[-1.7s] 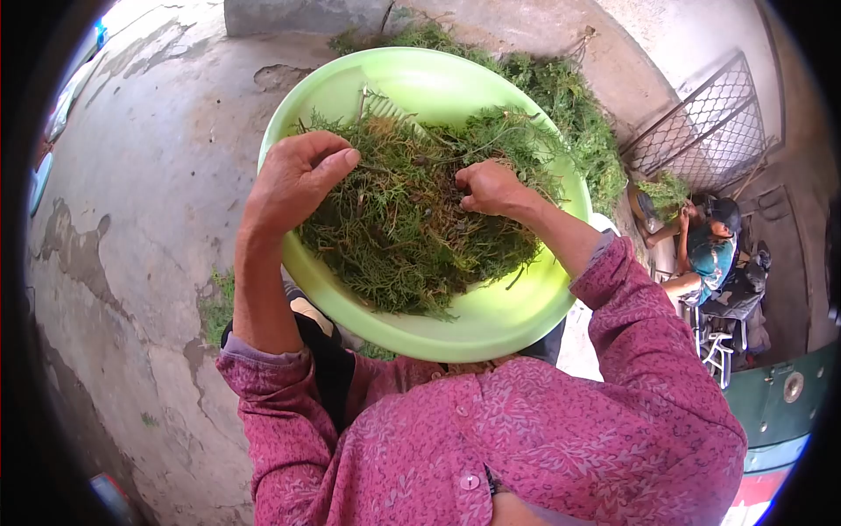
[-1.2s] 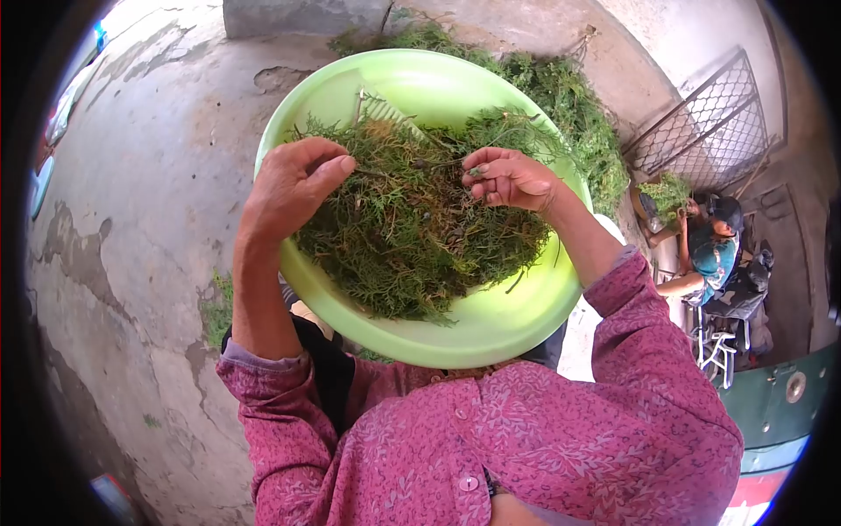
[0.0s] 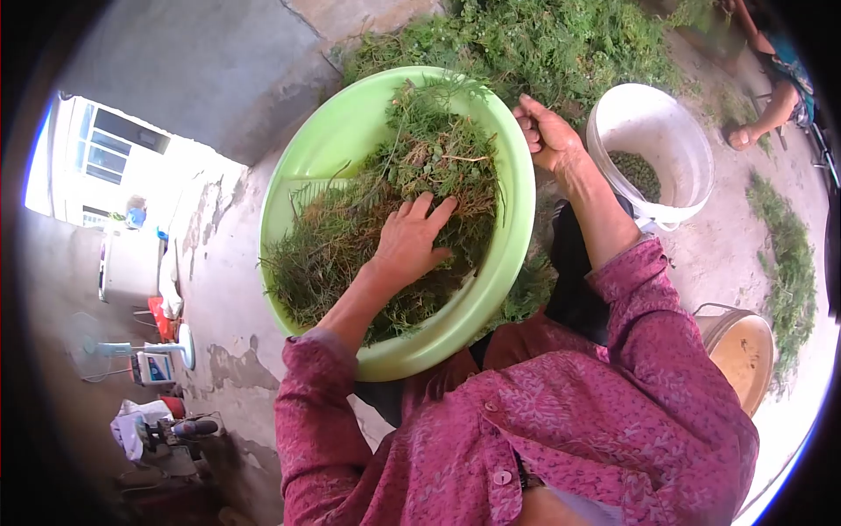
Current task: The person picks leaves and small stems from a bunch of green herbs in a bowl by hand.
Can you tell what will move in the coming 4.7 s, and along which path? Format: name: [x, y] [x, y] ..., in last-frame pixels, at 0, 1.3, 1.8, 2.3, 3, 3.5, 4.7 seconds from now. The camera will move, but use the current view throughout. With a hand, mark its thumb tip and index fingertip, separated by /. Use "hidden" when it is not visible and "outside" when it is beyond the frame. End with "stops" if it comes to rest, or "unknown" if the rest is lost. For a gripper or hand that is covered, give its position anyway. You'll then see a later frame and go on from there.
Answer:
left hand: [444, 250]/[449, 200] [306, 244]/[304, 236] [339, 247]/[326, 220] [390, 249]/[388, 215] [348, 290]/[338, 270] [338, 282]/[334, 250] [340, 252]/[343, 239]
right hand: [522, 98]/[521, 114] [522, 91]/[515, 108] [521, 94]/[516, 111] [535, 89]/[528, 106] [534, 95]/[528, 111] [534, 96]/[526, 112] [557, 101]/[549, 115]

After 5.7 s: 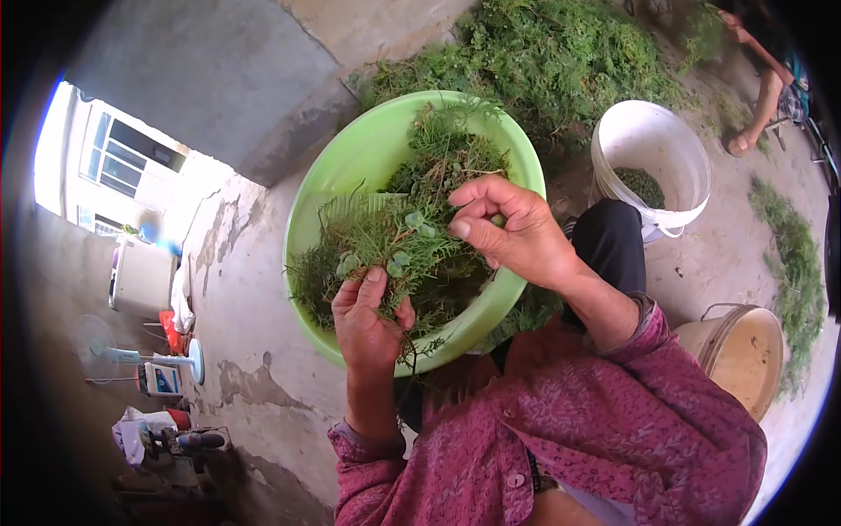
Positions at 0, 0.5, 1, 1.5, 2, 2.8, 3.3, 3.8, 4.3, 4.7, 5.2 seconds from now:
leafy cypress sprig with green cones: [392, 252] [397, 258] [402, 279] [434, 288] [468, 331] [457, 341] [413, 335] [435, 300] [417, 312] [439, 329] [445, 314]
left hand: [376, 271]/[382, 268] [398, 282]/[404, 276] [372, 301]/[379, 292] [417, 308]/[423, 314] [446, 327]/[453, 340] [427, 330]/[430, 347] [393, 313]/[401, 319] [414, 289]/[436, 287] [396, 306]/[417, 316] [415, 309]/[434, 325] [429, 301]/[442, 317]
right hand: [458, 228]/[456, 207] [437, 254]/[436, 233] [503, 204]/[488, 197] [475, 195]/[468, 205] [425, 306]/[412, 296] [456, 261]/[454, 252] [434, 286]/[422, 287] [436, 276]/[427, 269] [449, 259]/[438, 260] [431, 296]/[423, 289] [485, 219]/[468, 229]

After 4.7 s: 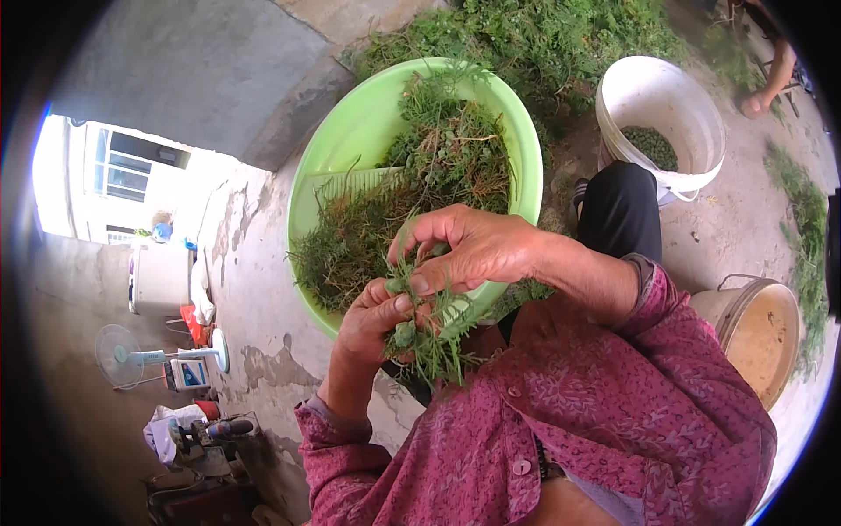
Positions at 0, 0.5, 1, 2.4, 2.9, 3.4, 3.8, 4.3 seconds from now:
leafy cypress sprig with green cones: [423, 316] [434, 297] [418, 303] [408, 233] [404, 242] [404, 231] [409, 225] [419, 231]
left hand: [397, 295]/[419, 310] [415, 284]/[430, 300] [443, 296]/[450, 293] [383, 260]/[394, 269] [367, 262]/[377, 268] [374, 254]/[387, 261] [385, 253]/[396, 266] [397, 258]/[401, 273]
right hand: [410, 282]/[405, 273] [455, 199]/[440, 210] [431, 271]/[441, 260] [404, 273]/[404, 251] [429, 249]/[427, 253] [410, 277]/[406, 254] [414, 272]/[419, 260] [429, 256]/[433, 258]

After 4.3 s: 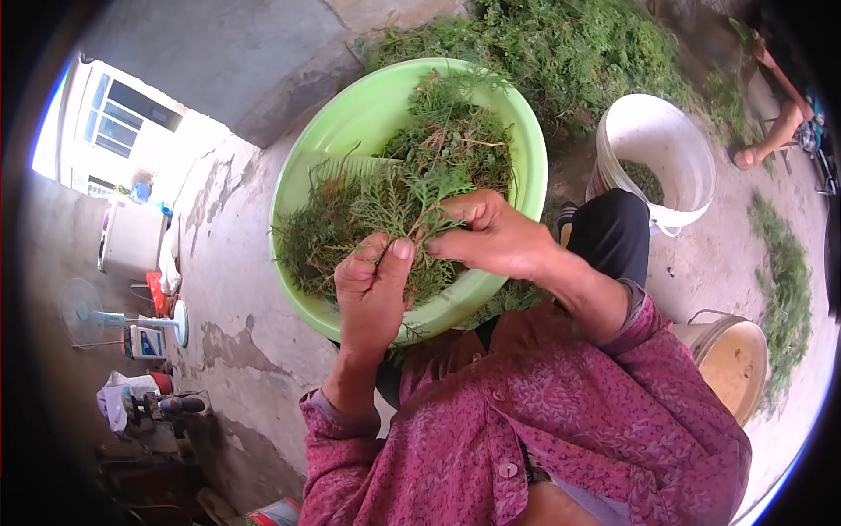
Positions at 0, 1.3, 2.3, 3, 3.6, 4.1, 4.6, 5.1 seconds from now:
leafy cypress sprig with green cones: [414, 224] [366, 211] hidden hidden hidden hidden hidden hidden
left hand: [402, 242]/[404, 257] [367, 196]/[349, 182] [365, 173]/[365, 166] [427, 197]/[427, 159] [411, 179]/[405, 165] [406, 193]/[405, 183] [385, 178]/[388, 173] [484, 92]/[479, 81]
right hand: [435, 245]/[437, 247] [590, 93]/[595, 85] [543, 116]/[549, 112] [542, 122]/[550, 119] [542, 124]/[548, 118] [536, 122]/[541, 114] [542, 126]/[546, 117] [547, 140]/[552, 136]

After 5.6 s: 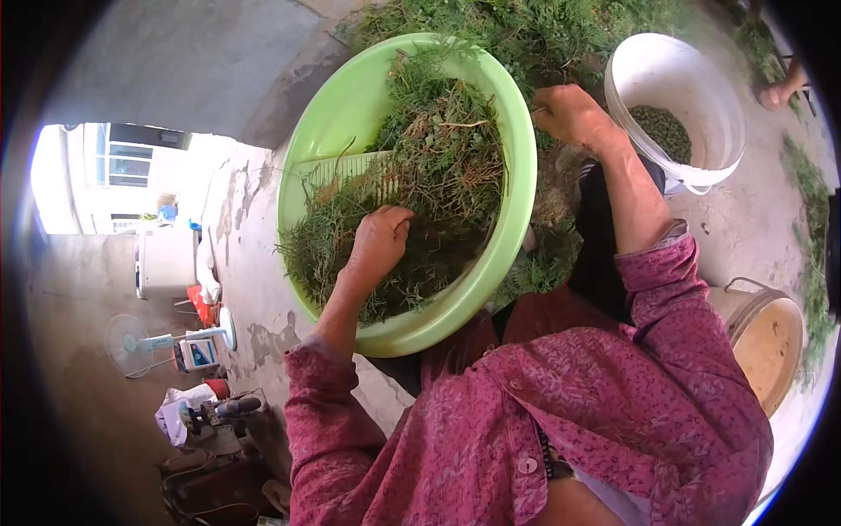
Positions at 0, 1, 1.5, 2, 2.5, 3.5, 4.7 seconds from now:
small cypress twig with green cones: hidden hidden [417, 156] [390, 199] [353, 219] [325, 251] [348, 300]
left hand: [406, 223]/[410, 215] [407, 159]/[395, 131] [392, 170]/[385, 151] [369, 221]/[362, 211] [313, 235]/[315, 225] [301, 263]/[303, 254] [326, 274]/[331, 274]
right hand: [538, 116]/[544, 108] [542, 113]/[548, 105] [537, 112]/[541, 103] [543, 117]/[543, 106] [551, 82]/[550, 74] [320, 232]/[324, 226] [343, 295]/[343, 277]

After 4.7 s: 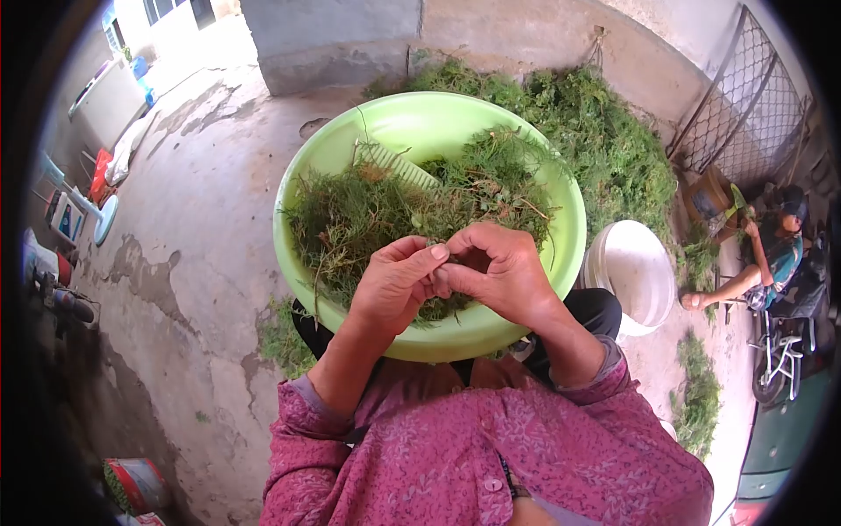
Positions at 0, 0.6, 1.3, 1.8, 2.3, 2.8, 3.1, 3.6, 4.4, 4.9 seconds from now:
small cypress twig with green cones: [440, 279] [432, 250] [461, 278] [477, 303] [491, 326] hidden hidden hidden hidden hidden
left hand: [431, 243]/[433, 246] [441, 258]/[442, 257] [455, 274]/[454, 270] [468, 291]/[470, 284] [491, 308]/[490, 306] [367, 219]/[369, 195] [441, 228]/[446, 220] [427, 242]/[432, 227] [470, 251]/[477, 237] [506, 248]/[501, 228]
right hand: [445, 272]/[458, 256] [508, 220]/[478, 238] [474, 269]/[485, 278] [509, 234]/[482, 251] [504, 257]/[499, 254] [667, 252]/[682, 242] [608, 221]/[612, 209] [578, 225]/[580, 214] [491, 240]/[486, 229] [512, 223]/[502, 222]

